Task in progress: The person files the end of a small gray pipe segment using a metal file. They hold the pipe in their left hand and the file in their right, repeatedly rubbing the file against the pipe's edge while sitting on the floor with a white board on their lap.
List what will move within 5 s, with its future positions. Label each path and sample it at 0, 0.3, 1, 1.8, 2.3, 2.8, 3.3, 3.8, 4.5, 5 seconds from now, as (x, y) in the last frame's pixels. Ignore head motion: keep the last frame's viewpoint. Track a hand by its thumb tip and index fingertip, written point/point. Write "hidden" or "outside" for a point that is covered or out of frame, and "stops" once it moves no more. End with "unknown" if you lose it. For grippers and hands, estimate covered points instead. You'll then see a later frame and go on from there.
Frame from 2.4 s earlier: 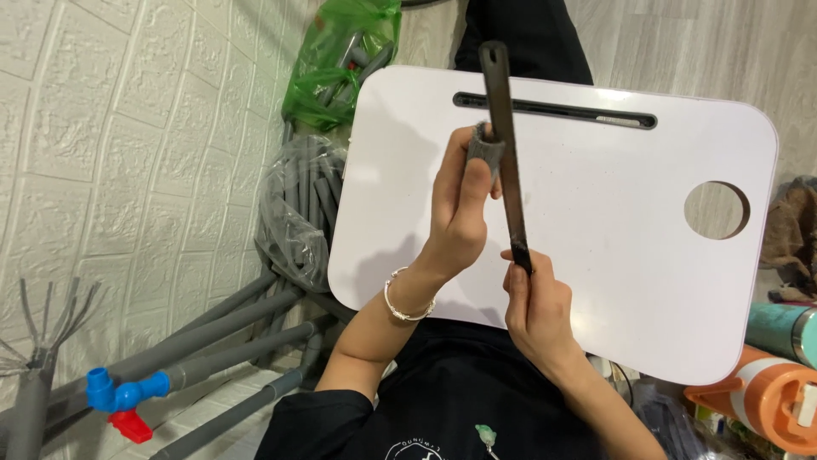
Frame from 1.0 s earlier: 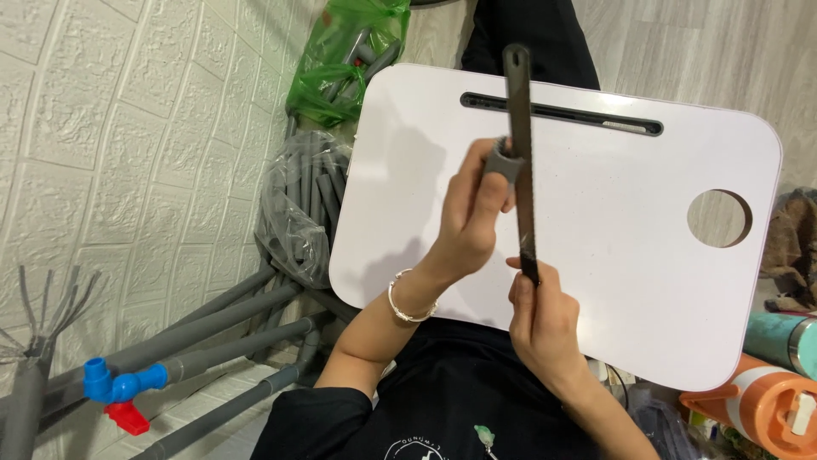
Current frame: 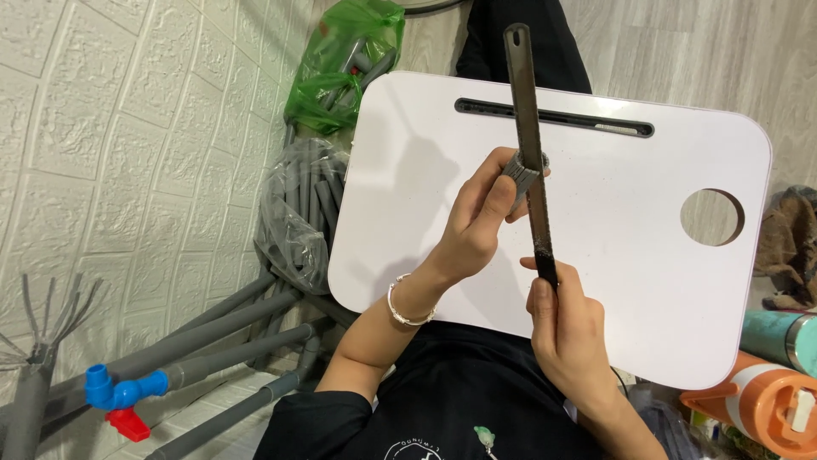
short gray slotted pipe segment: (521, 176) (525, 181) (521, 198) (480, 167) (462, 155) (518, 186) (537, 202) (543, 205) (531, 191) (533, 192)
flat metal saw blade (file) with black grip: (531, 160) (539, 143) (539, 170) (502, 195) (605, 171) (566, 181) (570, 181) (568, 174) (563, 175) (560, 173)
left hand: (511, 182)/(546, 173) (524, 189)/(545, 172) (511, 207)/(541, 187) (474, 171)/(499, 156) (434, 151)/(478, 130) (514, 192)/(511, 163) (537, 210)/(546, 159) (539, 227)/(554, 169) (547, 217)/(537, 154) (532, 207)/(529, 179)
right hand: (537, 284)/(527, 259) (541, 271)/(530, 250) (536, 273)/(516, 261) (518, 290)/(507, 268) (576, 282)/(565, 264) (562, 286)/(551, 266) stops

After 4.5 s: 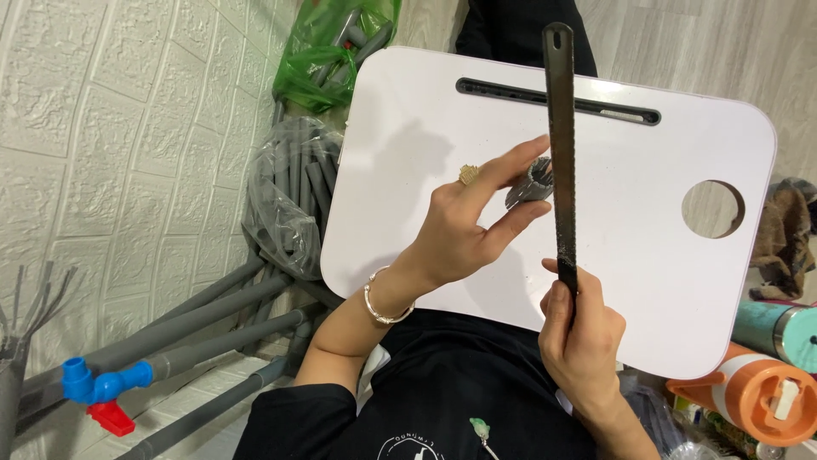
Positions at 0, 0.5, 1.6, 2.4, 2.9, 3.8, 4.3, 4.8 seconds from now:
short gray slotted pipe segment: (531, 184) (533, 184) (524, 186) (524, 196) (523, 214) (506, 201) (515, 202) (505, 153)
flat metal saw blade (file) with black grip: (563, 166) (560, 164) (560, 170) (569, 154) (561, 166) (549, 170) (560, 168) (580, 149)
left hand: (547, 211)/(540, 145) (531, 200)/(530, 171) (534, 207)/(538, 159) (523, 210)/(522, 179) (526, 224)/(531, 210) (538, 207)/(516, 201) (523, 214)/(521, 197) (516, 160)/(511, 149)
right hand: (560, 285)/(551, 262) (558, 283)/(550, 258) (550, 279)/(543, 257) (547, 275)/(538, 254) (554, 295)/(527, 287) (552, 300)/(525, 295) (552, 297)/(528, 287) (571, 264)/(554, 251)

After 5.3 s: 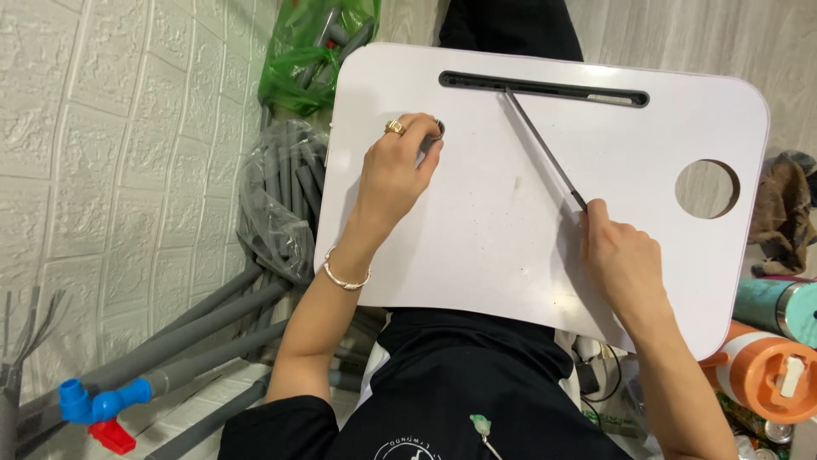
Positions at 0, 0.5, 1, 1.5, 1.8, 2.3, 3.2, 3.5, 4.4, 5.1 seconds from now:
flat metal saw blade (file) with black grip: (549, 153) (559, 146) (543, 154) (588, 137) (572, 133) (552, 146) (584, 146) (573, 152) (563, 163) (556, 162)
left hand: (438, 144)/(435, 139) (443, 157)/(438, 113) (525, 220)/(528, 187) (532, 181)/(533, 189) (579, 219)/(570, 199) (556, 202)/(551, 183) (534, 154)/(525, 186) (536, 160)/(528, 183) (535, 146)/(531, 177) (534, 152)/(533, 173)
right hand: (589, 220)/(596, 228) (592, 222)/(599, 228) (561, 247)/(540, 262) (578, 238)/(553, 251) (571, 237)/(547, 248) (558, 241)/(536, 253) (575, 237)/(549, 250) (572, 241)/(549, 252) (567, 251)/(543, 262) (560, 252)/(537, 263)

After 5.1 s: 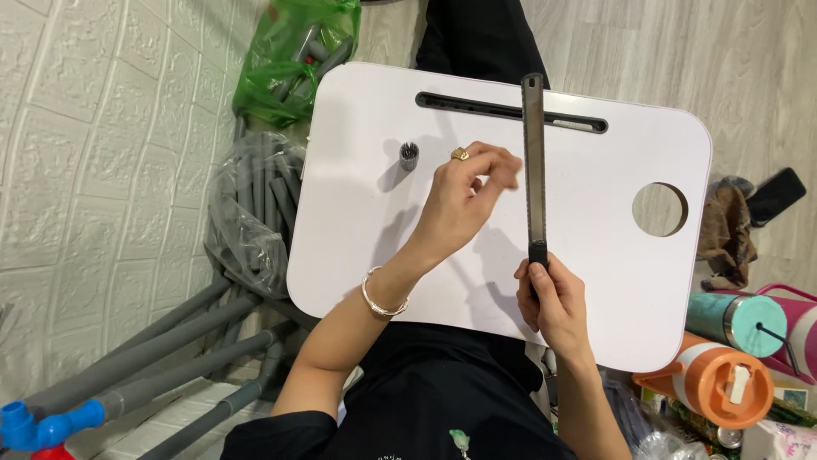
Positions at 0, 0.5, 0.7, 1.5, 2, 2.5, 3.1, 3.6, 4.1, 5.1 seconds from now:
short gray slotted pipe segment: (408, 156) (408, 156) (408, 156) (408, 156) (408, 156) (408, 156) (411, 149) (458, 203) (470, 220) (476, 209)
flat metal saw blade (file) with black grip: (535, 179) (523, 173) (515, 171) (526, 170) (533, 163) (583, 173) (508, 175) (483, 189) (488, 193) (464, 182)
left hand: (515, 169)/(514, 189) (503, 171)/(508, 198) (531, 198)/(529, 202) (551, 236)/(542, 214) (538, 210)/(533, 199) (486, 197)/(490, 163) (405, 155)/(407, 150) (453, 203)/(463, 194) (471, 210)/(478, 201) (472, 216)/(474, 203)
right hand: (539, 265)/(517, 276) (549, 257)/(520, 250) (540, 255)/(527, 264) (545, 255)/(532, 260) (547, 254)/(534, 259) (561, 255)/(554, 242) (512, 265)/(503, 246) (505, 276)/(496, 255) (516, 276)/(509, 257) (503, 294)/(503, 258)

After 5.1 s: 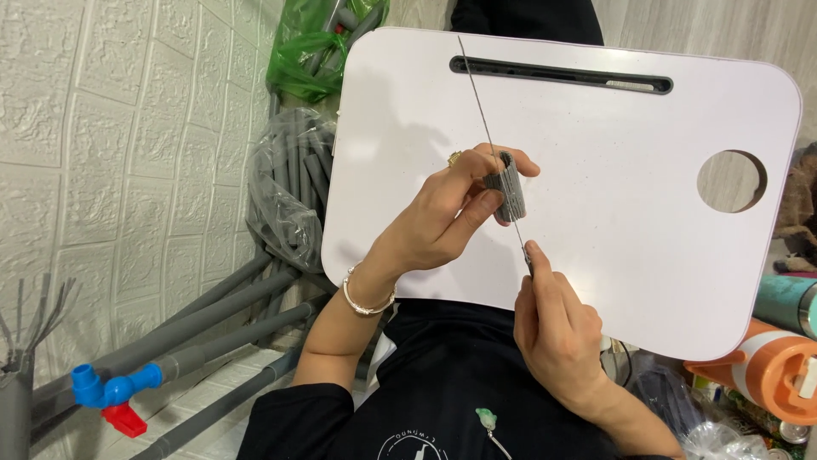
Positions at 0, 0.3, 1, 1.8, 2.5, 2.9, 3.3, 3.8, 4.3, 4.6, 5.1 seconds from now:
short gray slotted pipe segment: (507, 189) (503, 192) (515, 202) (514, 207) (513, 204) (517, 206) stops
flat metal saw blade (file) with black grip: (495, 160) (502, 164) (532, 155) (540, 162) (541, 166) (543, 161) (545, 159) (533, 154) (542, 157) stops
left hand: (502, 196)/(504, 182) (500, 201)/(498, 194) (522, 212)/(522, 200) (525, 225)/(517, 212) (524, 221)/(519, 212) (525, 224)/(524, 214) (531, 228)/(525, 216) (526, 224)/(521, 210) (531, 227)/(526, 215) stops

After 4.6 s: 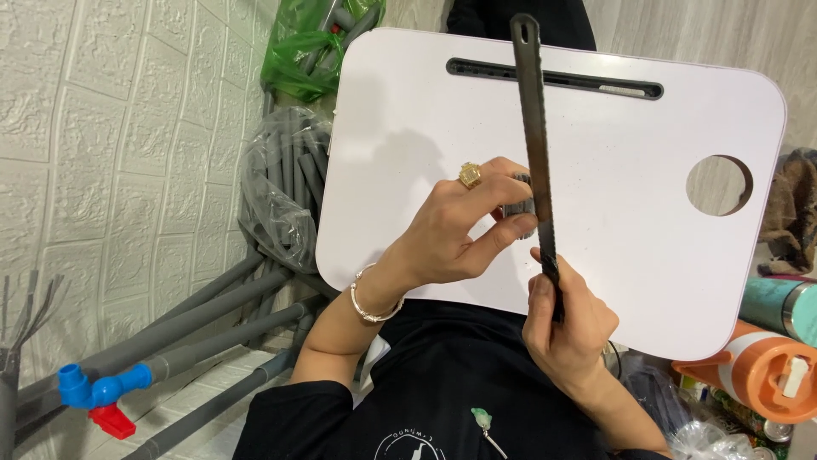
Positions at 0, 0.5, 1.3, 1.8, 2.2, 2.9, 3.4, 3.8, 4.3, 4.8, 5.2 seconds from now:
short gray slotted pipe segment: (518, 207) (520, 209) (518, 228) (525, 232) (519, 228) (527, 224) (525, 218) (520, 216) (523, 218) (525, 218) (517, 212)
flat metal saw blade (file) with black grip: (539, 161) (540, 160) (519, 187) (507, 197) (516, 185) (563, 184) (548, 174) (547, 173) (549, 172) (549, 167) (531, 168)
left hand: (531, 225)/(526, 213) (533, 227)/(528, 216) (531, 252)/(523, 240) (528, 261)/(511, 250) (527, 252)/(522, 240) (527, 242)/(535, 225) (521, 232)/(528, 220) (531, 232)/(528, 221) (530, 232)/(529, 223) (532, 231)/(536, 221) (527, 227)/(528, 218)
right hand: (545, 277)/(542, 250) (546, 274)/(542, 249) (546, 287)/(544, 266) (546, 289)/(543, 270) (541, 282)/(540, 261) (546, 292)/(534, 271) (553, 277)/(541, 257) (552, 276)/(541, 255) stops

